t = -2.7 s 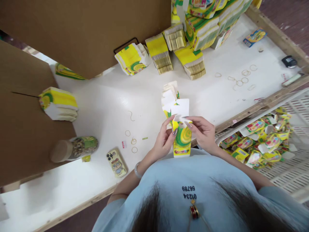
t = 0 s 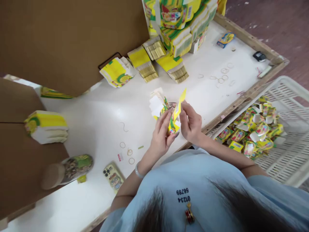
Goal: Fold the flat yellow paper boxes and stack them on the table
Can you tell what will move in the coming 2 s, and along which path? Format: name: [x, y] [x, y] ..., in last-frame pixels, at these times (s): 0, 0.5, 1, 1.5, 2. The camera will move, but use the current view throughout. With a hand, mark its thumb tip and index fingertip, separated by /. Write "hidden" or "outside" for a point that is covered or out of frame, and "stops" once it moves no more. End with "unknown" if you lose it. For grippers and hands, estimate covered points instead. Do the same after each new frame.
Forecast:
yellow paper box: [175, 117] [170, 134] [178, 148] stops
left hand: [176, 136]/[170, 113] [161, 134]/[157, 120] [167, 137]/[166, 123] [172, 139]/[176, 134] [168, 136]/[172, 125]
right hand: [181, 114]/[169, 107] [174, 125]/[174, 115] [181, 132]/[176, 127] [179, 145]/[174, 134] [182, 138]/[176, 132]

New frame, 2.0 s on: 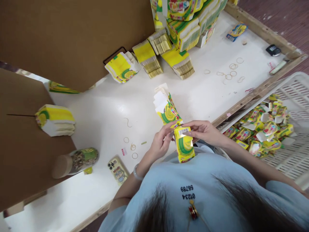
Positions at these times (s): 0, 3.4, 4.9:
yellow paper box: hidden [166, 114] [170, 102]
left hand: [172, 132]/[177, 121] [157, 95]/[155, 98] [165, 111]/[150, 102]
right hand: [187, 135]/[181, 128] [230, 176]/[216, 163] [166, 91]/[174, 93]

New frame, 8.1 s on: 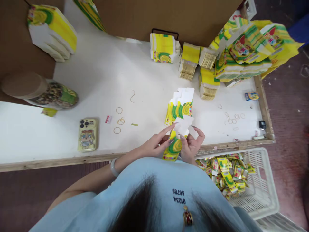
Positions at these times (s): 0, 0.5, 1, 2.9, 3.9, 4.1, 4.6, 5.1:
yellow paper box: [175, 143] [174, 149] [175, 149] hidden [198, 130] stops
yellow paper box: [184, 108] [184, 108] [184, 108] [202, 125] [176, 147] [175, 148] [176, 148] [213, 130]
left hand: [171, 143]/[176, 129] [169, 139]/[178, 130] [174, 139]/[180, 133] [197, 145]/[204, 116] [173, 135]/[180, 124] [175, 135]/[181, 132] [174, 135]/[183, 130] [182, 98]/[180, 89]
right hand: [181, 137]/[190, 131] [179, 150]/[178, 138] [179, 148]/[176, 135] [203, 124]/[197, 113] [181, 142]/[181, 135] [180, 150]/[180, 136] [181, 144]/[178, 134] [207, 123]/[216, 116]

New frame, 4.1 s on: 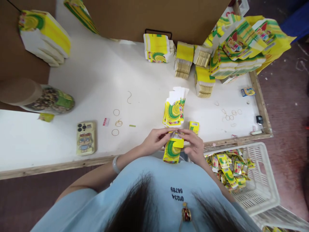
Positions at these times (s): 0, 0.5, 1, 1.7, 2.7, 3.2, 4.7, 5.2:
yellow paper box: [173, 148] [174, 147] [210, 127] stops
yellow paper box: [174, 110] [174, 110] [175, 109] [191, 108] [175, 137] [172, 146] [220, 127] [219, 129]
left hand: [172, 134]/[179, 131] [172, 134]/[180, 129] [179, 97]/[176, 88] [189, 93]/[189, 94] [174, 135]/[179, 124] [170, 130]/[178, 125] unknown
right hand: [178, 149]/[177, 135] [179, 143]/[176, 133] [204, 120]/[213, 114] [192, 107]/[194, 101] [185, 128]/[184, 126] [177, 144]/[175, 134] [221, 121]/[221, 116] [187, 108]/[191, 112]

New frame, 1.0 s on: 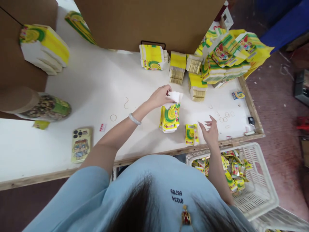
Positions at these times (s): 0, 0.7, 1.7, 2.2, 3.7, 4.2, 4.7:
yellow paper box: [171, 113] [184, 111] [171, 139] [168, 148] [214, 129] stops
yellow paper box: hidden [170, 112] [170, 112] [170, 112] [170, 112] [170, 112] [177, 111]
left hand: [174, 101]/[171, 93] [181, 97]/[183, 98] [171, 137]/[174, 127] [166, 133]/[174, 128] unknown
right hand: [200, 123]/[208, 116] [186, 110]/[188, 105] [181, 131]/[180, 129] [173, 146]/[171, 137] [216, 123]/[215, 118] [183, 111]/[186, 115] [174, 112]/[185, 120]

